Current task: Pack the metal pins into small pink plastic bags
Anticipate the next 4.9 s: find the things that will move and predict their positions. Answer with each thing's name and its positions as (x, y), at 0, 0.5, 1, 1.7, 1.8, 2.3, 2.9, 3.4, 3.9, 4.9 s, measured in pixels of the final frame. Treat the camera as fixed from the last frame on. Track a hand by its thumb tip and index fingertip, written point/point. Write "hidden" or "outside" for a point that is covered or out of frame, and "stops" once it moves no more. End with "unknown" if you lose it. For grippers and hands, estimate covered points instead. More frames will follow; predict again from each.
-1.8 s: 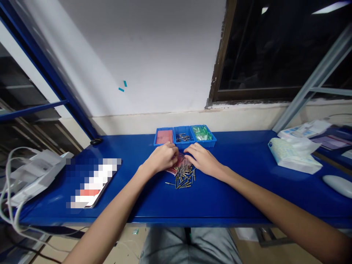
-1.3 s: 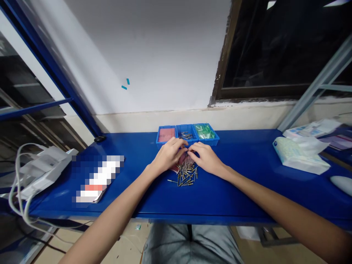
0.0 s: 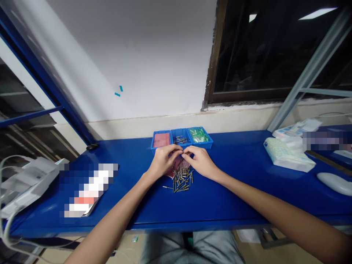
metal pin: hidden (183, 153) (183, 152) (183, 148) (182, 149) (183, 149) (184, 138) hidden hidden hidden
left hand: (182, 151)/(184, 151) (181, 153)/(185, 151) (183, 153)/(183, 154) (180, 150)/(183, 149) (180, 150)/(183, 150) (181, 151)/(185, 147) (172, 146)/(175, 138) (172, 155)/(178, 150) (175, 158)/(178, 159) (176, 153)/(180, 149)
right hand: (184, 154)/(182, 156) (185, 154)/(184, 159) (184, 155)/(181, 154) (185, 151)/(185, 155) (185, 152)/(185, 156) (184, 153)/(183, 154) (186, 138)/(186, 140) (185, 159)/(181, 156) (185, 156)/(184, 161) (184, 150)/(185, 157)

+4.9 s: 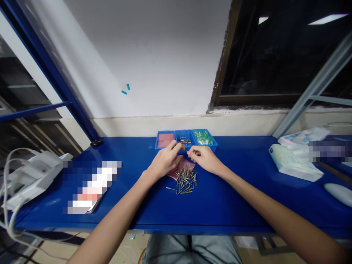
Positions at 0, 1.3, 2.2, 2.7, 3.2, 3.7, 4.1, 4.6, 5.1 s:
left hand: (181, 155)/(185, 151) (183, 154)/(187, 149) (186, 153)/(188, 152) (187, 152)/(189, 153) (177, 148)/(180, 144) (175, 164)/(177, 166) (177, 163)/(174, 166) (175, 163)/(174, 164) (175, 158)/(174, 159)
right hand: (189, 152)/(190, 159) (189, 155)/(190, 159) (189, 154)/(186, 152) (191, 149)/(190, 150) (192, 137)/(188, 134) (187, 160)/(186, 165) (187, 160)/(185, 165) (187, 160)/(185, 163) (188, 159)/(184, 160)

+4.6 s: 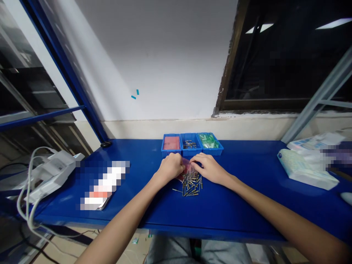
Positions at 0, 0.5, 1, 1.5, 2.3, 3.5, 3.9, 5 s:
left hand: (180, 165)/(179, 166) (180, 160)/(179, 162) (180, 162)/(178, 165) (180, 165)/(179, 166) (181, 165)/(184, 160) (188, 151)/(192, 143) (191, 151)/(194, 144) (193, 157)/(198, 155)
right hand: (193, 163)/(190, 166) (193, 162)/(189, 162) (196, 162)/(193, 164) (194, 162)/(192, 165) (192, 166)/(190, 167) (190, 160)/(188, 163) (190, 158)/(190, 164) (196, 156)/(193, 157)

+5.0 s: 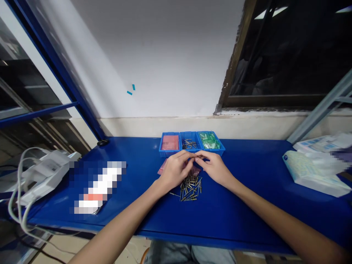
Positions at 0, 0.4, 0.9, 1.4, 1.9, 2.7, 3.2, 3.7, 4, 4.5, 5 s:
left hand: (192, 160)/(198, 158) (190, 159)/(191, 159) (191, 157)/(194, 158) (190, 160)/(193, 159) (193, 156)/(194, 151) (179, 160)/(180, 161) (184, 163)/(186, 163) (183, 162)/(186, 164) (185, 162)/(187, 163) (188, 167)/(191, 166) (194, 166)/(195, 171)
right hand: (195, 159)/(192, 159) (194, 160)/(192, 162) (190, 163)/(190, 167) (194, 160)/(192, 167) (196, 158)/(194, 163) (192, 168)/(190, 170) (195, 174)/(195, 177) (195, 174)/(195, 178) (193, 174)/(195, 178) (194, 166)/(194, 171) (197, 163)/(195, 165)

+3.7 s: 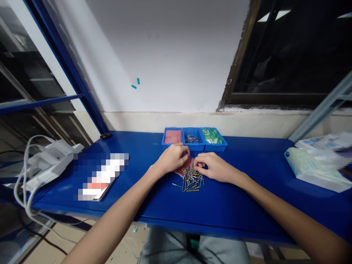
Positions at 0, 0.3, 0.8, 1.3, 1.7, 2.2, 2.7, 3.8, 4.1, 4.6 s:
metal pin: hidden hidden (193, 157) (196, 155) (195, 154) (195, 152) (194, 152) (198, 148) (198, 147) hidden
left hand: (186, 155)/(189, 156) (187, 154)/(189, 156) (191, 159)/(193, 158) (197, 158)/(198, 163) (195, 156)/(195, 158) (193, 151)/(196, 150) (194, 153)/(195, 152) (193, 153)/(194, 153) (193, 151)/(197, 151) (183, 140)/(186, 133)
right hand: (197, 166)/(197, 170) (196, 166)/(197, 169) (197, 158)/(197, 162) (200, 154)/(199, 156) (198, 152)/(196, 154) (197, 153)/(197, 156) (196, 153)/(197, 159) (197, 154)/(198, 159) (200, 146)/(198, 150) (200, 138)/(199, 139)

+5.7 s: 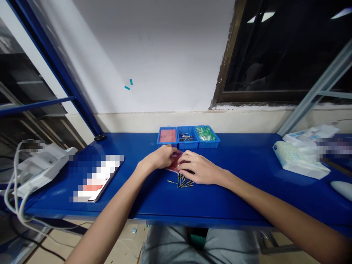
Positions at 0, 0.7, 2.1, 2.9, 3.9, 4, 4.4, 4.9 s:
small pink plastic bag with metal parts: (174, 161) (174, 145) (188, 142) (192, 141) (186, 136) (186, 136) (182, 131) (178, 130)
left hand: (174, 156)/(183, 154) (168, 143)/(170, 141) (180, 144)/(183, 138) (188, 149)/(191, 141) (185, 143)/(182, 135) (184, 143)/(181, 135) (179, 139)/(176, 134) (160, 128)/(159, 118)
right hand: (181, 172)/(177, 173) (183, 168)/(179, 170) (193, 143)/(188, 142) (199, 139)/(194, 143) (197, 139)/(201, 130) (196, 140)/(199, 130) (191, 123)/(187, 126) (183, 127)/(182, 120)

